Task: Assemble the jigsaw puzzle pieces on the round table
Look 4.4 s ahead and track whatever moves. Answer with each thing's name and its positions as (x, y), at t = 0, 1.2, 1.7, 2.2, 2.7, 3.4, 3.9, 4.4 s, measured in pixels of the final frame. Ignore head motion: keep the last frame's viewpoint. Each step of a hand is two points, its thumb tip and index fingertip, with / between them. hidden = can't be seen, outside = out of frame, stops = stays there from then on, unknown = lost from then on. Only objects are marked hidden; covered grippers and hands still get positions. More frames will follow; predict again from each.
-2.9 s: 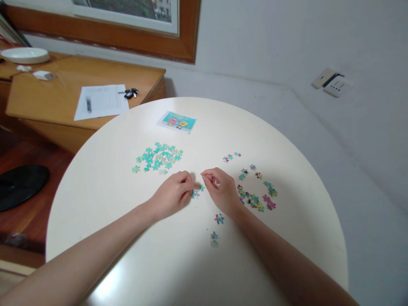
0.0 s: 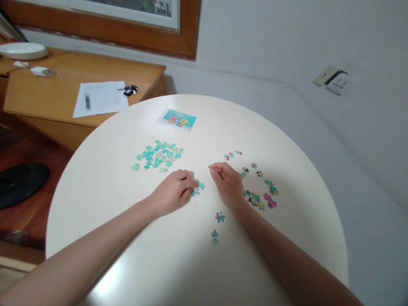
left hand: (189, 186)/(198, 191) (190, 185)/(202, 186) (190, 187)/(199, 190) (196, 188)/(198, 185) (199, 190)/(198, 183) (195, 185)/(195, 185) stops
right hand: (212, 170)/(209, 169) (223, 169)/(220, 168) (248, 156)/(244, 155) (269, 174)/(265, 173) (271, 175)/(265, 172) (277, 176)/(270, 173) (279, 177)/(269, 171) (280, 176)/(272, 170)

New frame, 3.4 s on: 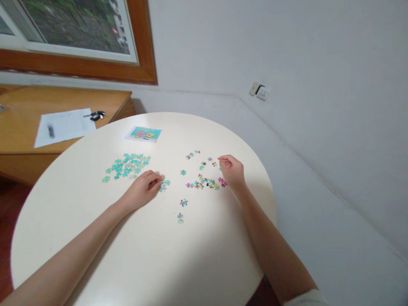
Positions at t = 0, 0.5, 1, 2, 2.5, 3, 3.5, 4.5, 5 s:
left hand: (162, 182)/(163, 183) (160, 182)/(162, 185) (160, 182)/(161, 186) (160, 183)/(160, 187) (160, 183)/(161, 186) (160, 183)/(161, 187) (161, 183)/(164, 181) (164, 191)/(169, 183) (165, 189)/(168, 181)
right hand: (221, 162)/(218, 161) (224, 163)/(218, 160) (226, 162)/(220, 159) (227, 162)/(223, 160) (226, 161)/(222, 159) (226, 162)/(221, 160) (223, 163)/(218, 161) (219, 167)/(213, 165) (188, 197)/(186, 189)

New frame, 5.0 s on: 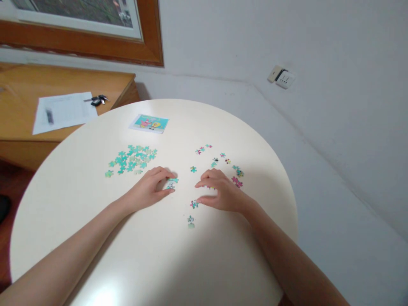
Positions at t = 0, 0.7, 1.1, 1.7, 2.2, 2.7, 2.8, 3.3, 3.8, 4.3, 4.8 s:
teal and pink puzzle piece: (194, 204) (192, 195) (191, 193) (191, 194) (191, 193) (191, 193) (191, 193) (189, 190) (192, 188) (192, 190) (192, 192)
left hand: (174, 189)/(176, 179) (174, 189)/(176, 180) (172, 187)/(177, 179) (169, 182)/(176, 180) (169, 182)/(176, 180) (169, 182)/(175, 180) (169, 182)/(175, 181) (169, 181)/(173, 181) (169, 181)/(172, 181) (170, 180)/(172, 180) (174, 194)/(177, 181)
right hand: (199, 199)/(197, 190) (193, 197)/(191, 194) (193, 195)/(191, 188) (194, 193)/(190, 189) stops

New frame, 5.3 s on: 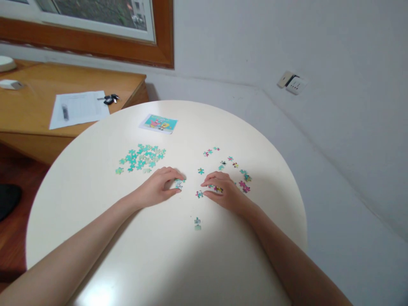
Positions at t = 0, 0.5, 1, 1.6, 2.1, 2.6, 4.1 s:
left hand: (181, 190)/(185, 182) (180, 188)/(184, 180) (179, 186)/(182, 179) (179, 185)/(182, 178) (179, 185)/(183, 179) (179, 185)/(182, 180) (170, 139)/(171, 140)
right hand: (204, 191)/(202, 188) (231, 168)/(226, 168) (236, 168)/(230, 167) (221, 178)/(219, 176) (220, 180)/(220, 177) (220, 180)/(218, 176) (219, 179)/(215, 178)

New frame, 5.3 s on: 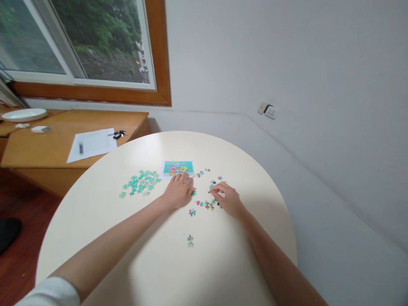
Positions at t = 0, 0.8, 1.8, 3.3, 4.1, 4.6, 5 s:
bunch of multicolored puzzle pieces: (210, 198) (210, 198) (210, 198) (210, 198) (221, 197) stops
left hand: (193, 188)/(192, 183) (190, 188)/(185, 178) (205, 179)/(198, 170) (210, 174)/(210, 170) (223, 193)/(219, 180) (216, 177)/(211, 170) (219, 189)/(214, 178)
right hand: (213, 192)/(210, 194) (213, 192)/(209, 192) (212, 193)/(208, 194) (217, 187)/(215, 188) (228, 179)/(224, 173) stops

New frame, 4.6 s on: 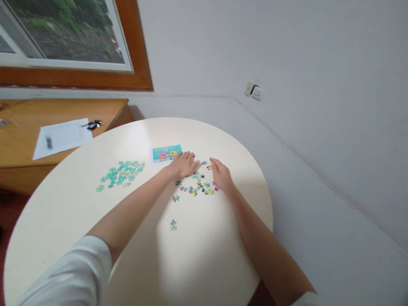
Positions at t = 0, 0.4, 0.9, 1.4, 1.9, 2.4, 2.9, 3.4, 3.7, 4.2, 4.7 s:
bunch of multicolored puzzle pieces: (201, 181) (203, 183) (203, 183) (199, 184) (200, 184) (207, 185) (195, 186) (209, 182) stops
left hand: (200, 162)/(196, 156) (203, 174)/(198, 164) (206, 172)/(203, 167) (192, 186)/(187, 171) (197, 193)/(191, 176) (209, 194)/(204, 177) (207, 282)/(210, 235) (207, 282)/(211, 237) (182, 227)/(184, 227) (176, 233)/(173, 217) (173, 230)/(174, 223)
right hand: (212, 163)/(207, 159) (213, 162)/(208, 159) (215, 160)/(210, 159) (200, 174)/(197, 167) (200, 168)/(195, 166) (204, 165)/(199, 161) (191, 179)/(188, 170) (185, 189)/(183, 175) (186, 186)/(184, 178) (178, 200)/(178, 193) (180, 197)/(174, 195)

